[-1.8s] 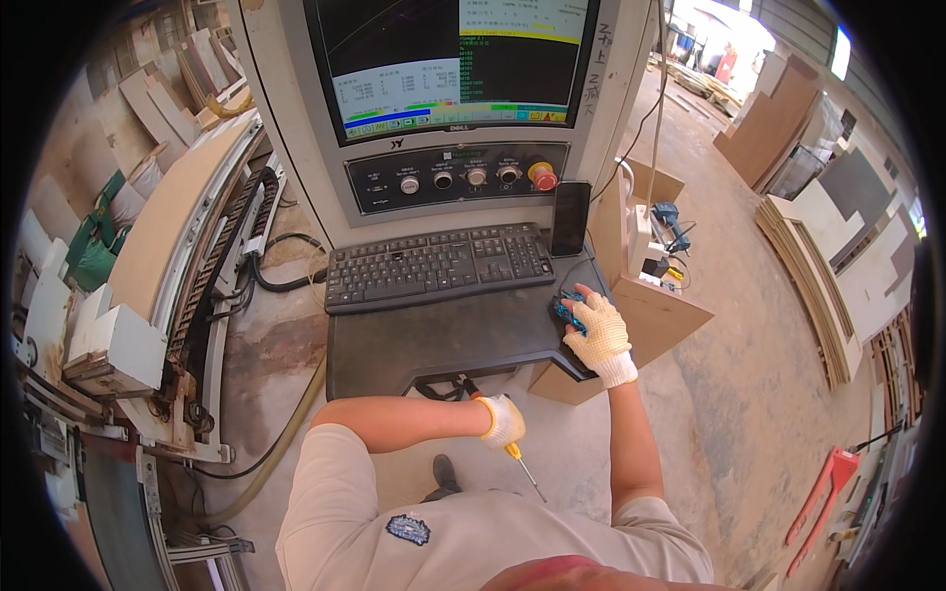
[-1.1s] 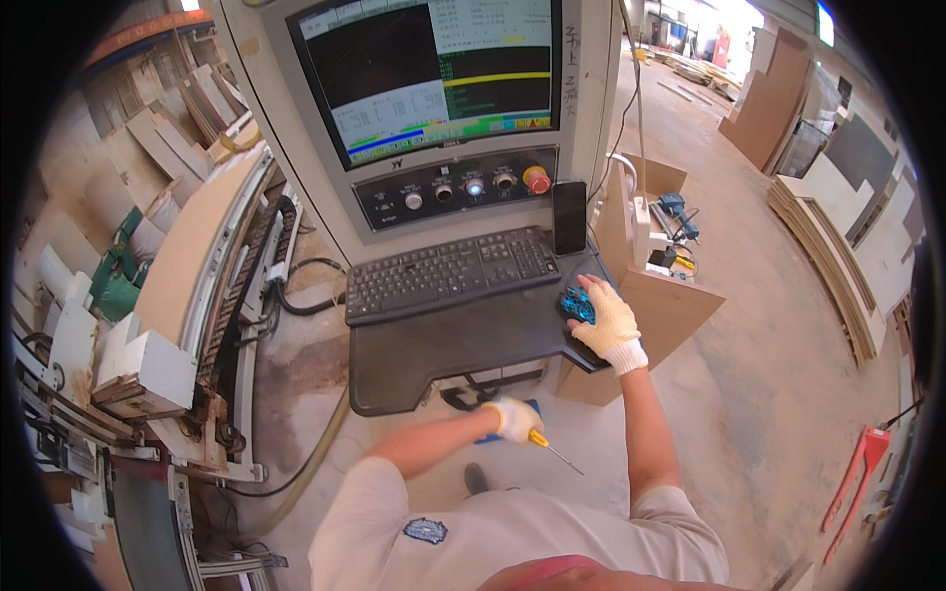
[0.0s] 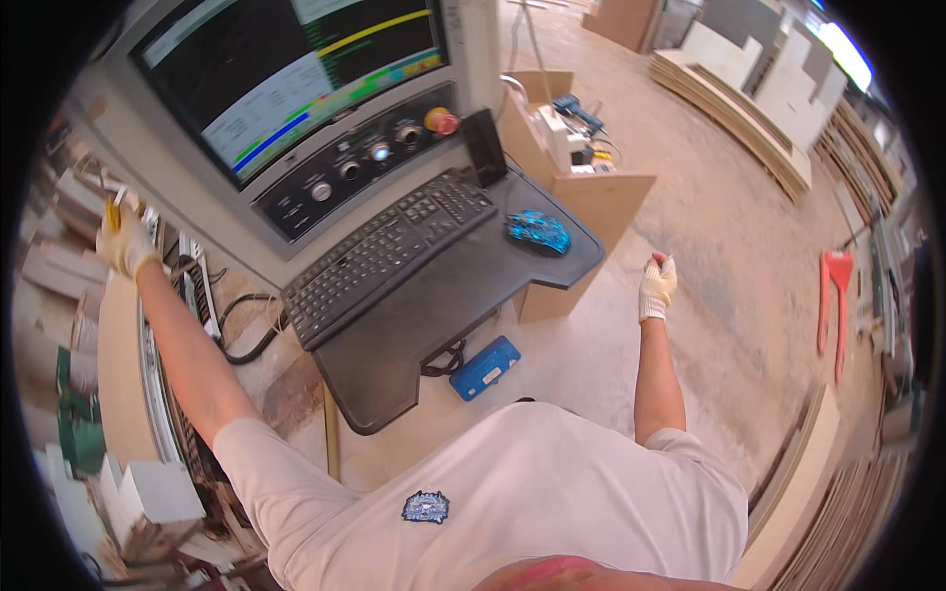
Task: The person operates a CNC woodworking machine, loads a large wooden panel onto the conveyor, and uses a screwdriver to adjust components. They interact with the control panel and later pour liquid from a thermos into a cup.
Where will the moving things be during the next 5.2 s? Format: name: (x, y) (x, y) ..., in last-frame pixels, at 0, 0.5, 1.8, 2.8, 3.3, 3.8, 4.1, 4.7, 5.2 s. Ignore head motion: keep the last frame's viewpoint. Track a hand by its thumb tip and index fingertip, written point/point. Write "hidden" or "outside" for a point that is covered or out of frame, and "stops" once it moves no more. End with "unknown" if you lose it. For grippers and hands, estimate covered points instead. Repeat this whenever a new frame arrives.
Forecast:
yellow-handled screwdriver: (112, 211) (112, 271) hidden hidden hidden hidden hidden hidden hidden
white and yellow work glove: (126, 239) hidden outside (846, 163) (710, 34) (615, 93) (620, 122) (566, 127) (551, 107)
left hand: (123, 196)/(118, 206) (448, 495)/(437, 500) (808, 569)/(812, 554) (863, 226)/(856, 172) (737, 50)/(723, 15) (604, 74)/(614, 79) (610, 106)/(618, 115) (562, 126)/(564, 128) (554, 108)/(547, 106)
right hand: (651, 264)/(651, 261) (655, 425)/(656, 433) (697, 410)/(693, 409) (735, 345)/(731, 351) (732, 284)/(730, 288) (692, 164)/(688, 168) (626, 121)/(618, 116) (568, 109)/(567, 115) (541, 97)/(541, 103)

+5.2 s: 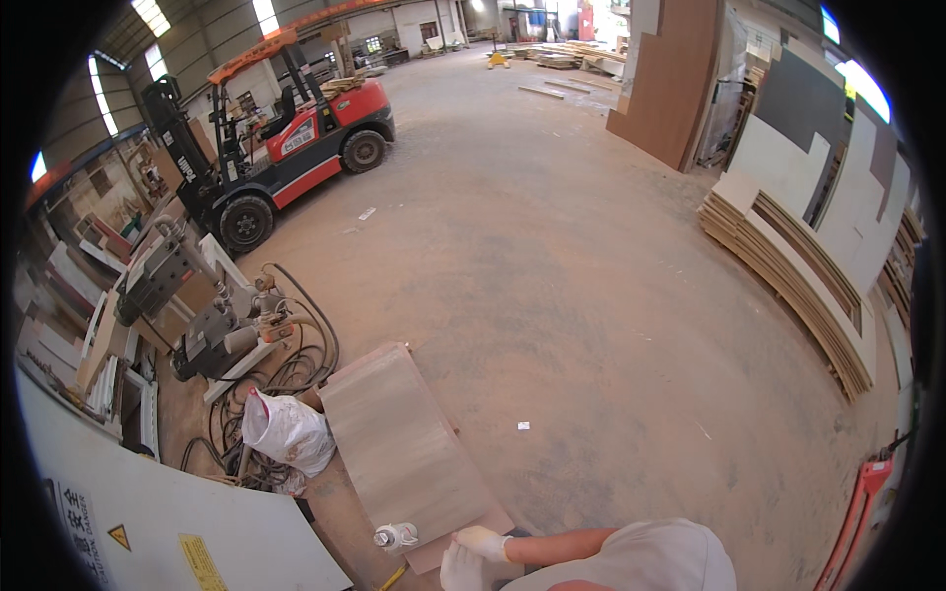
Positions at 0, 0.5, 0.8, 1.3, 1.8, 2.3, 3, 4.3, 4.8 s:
white thermos: (398, 535) (398, 535) (398, 535) (398, 535) (398, 535) (397, 533) outside hidden hidden
steel thermos cup: (384, 536) (384, 536) (384, 536) (384, 536) (384, 536) (386, 535) outside hidden hidden
white and yellow work glove: (463, 569) (476, 461) outside hidden hidden hidden hidden hidden hidden
left hand: (471, 562)/(464, 546) (447, 587)/(449, 574) outside unknown
right hand: (452, 536)/(450, 543) (479, 436)/(482, 439) outside (542, 543)/(549, 536) (466, 544)/(465, 538) (420, 538)/(427, 533) outside unknown

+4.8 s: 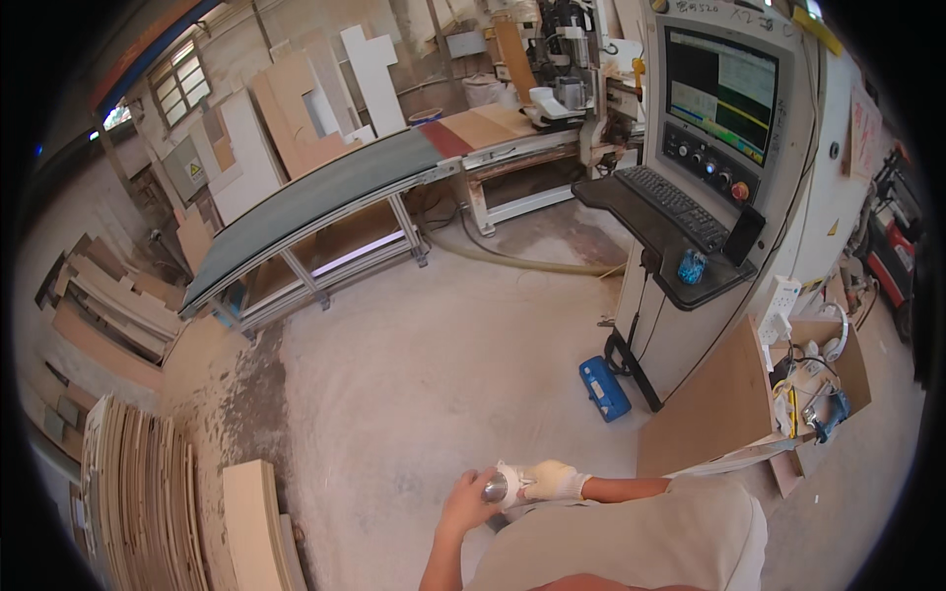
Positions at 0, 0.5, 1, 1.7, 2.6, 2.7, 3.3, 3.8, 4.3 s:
white thermos: (514, 486) (512, 371) (525, 291) (503, 256) (470, 231) (469, 231) (465, 233) (467, 241) (467, 270)
steel thermos cup: (492, 486) (466, 338) (508, 273) (446, 231) (462, 224) (464, 226) (466, 240) (473, 255) (473, 263)
left hand: (504, 497)/(490, 472) (475, 360)/(475, 350) (511, 316)/(511, 288) (456, 266)/(466, 256) (480, 268)/(493, 247) (482, 269)/(495, 249) (483, 284)/(497, 264) (488, 301)/(504, 283) (485, 319)/(508, 300)
right hand: (519, 496)/(520, 482) (518, 392)/(529, 394) (528, 316)/(539, 322) (515, 278)/(523, 285) (491, 240)/(500, 246) (491, 240)/(499, 246) (492, 243)/(496, 243) (493, 253)/(500, 260) (492, 292)/(503, 308)

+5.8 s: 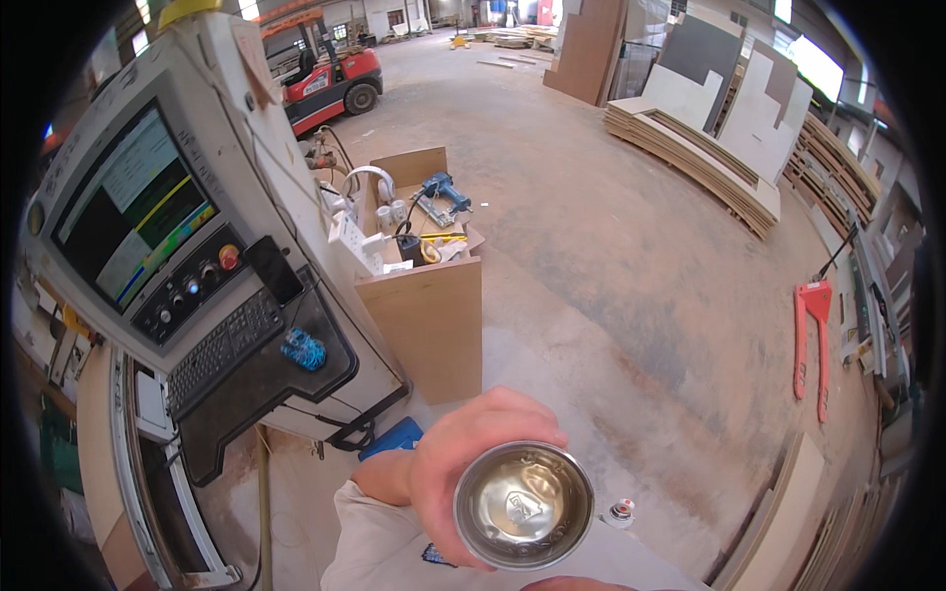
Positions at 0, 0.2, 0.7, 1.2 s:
white thermos: (621, 514) (631, 528) (660, 427) (673, 333)
steel thermos cup: (523, 505) (572, 392) (678, 209) (616, 130)
left hand: (509, 559)/(552, 430) (563, 441)/(600, 323) (673, 235)/(680, 184) (621, 134)/(619, 122)
right hand: (602, 533)/(601, 536) (603, 537)/(600, 541) (631, 451)/(628, 455) (663, 349)/(662, 352)

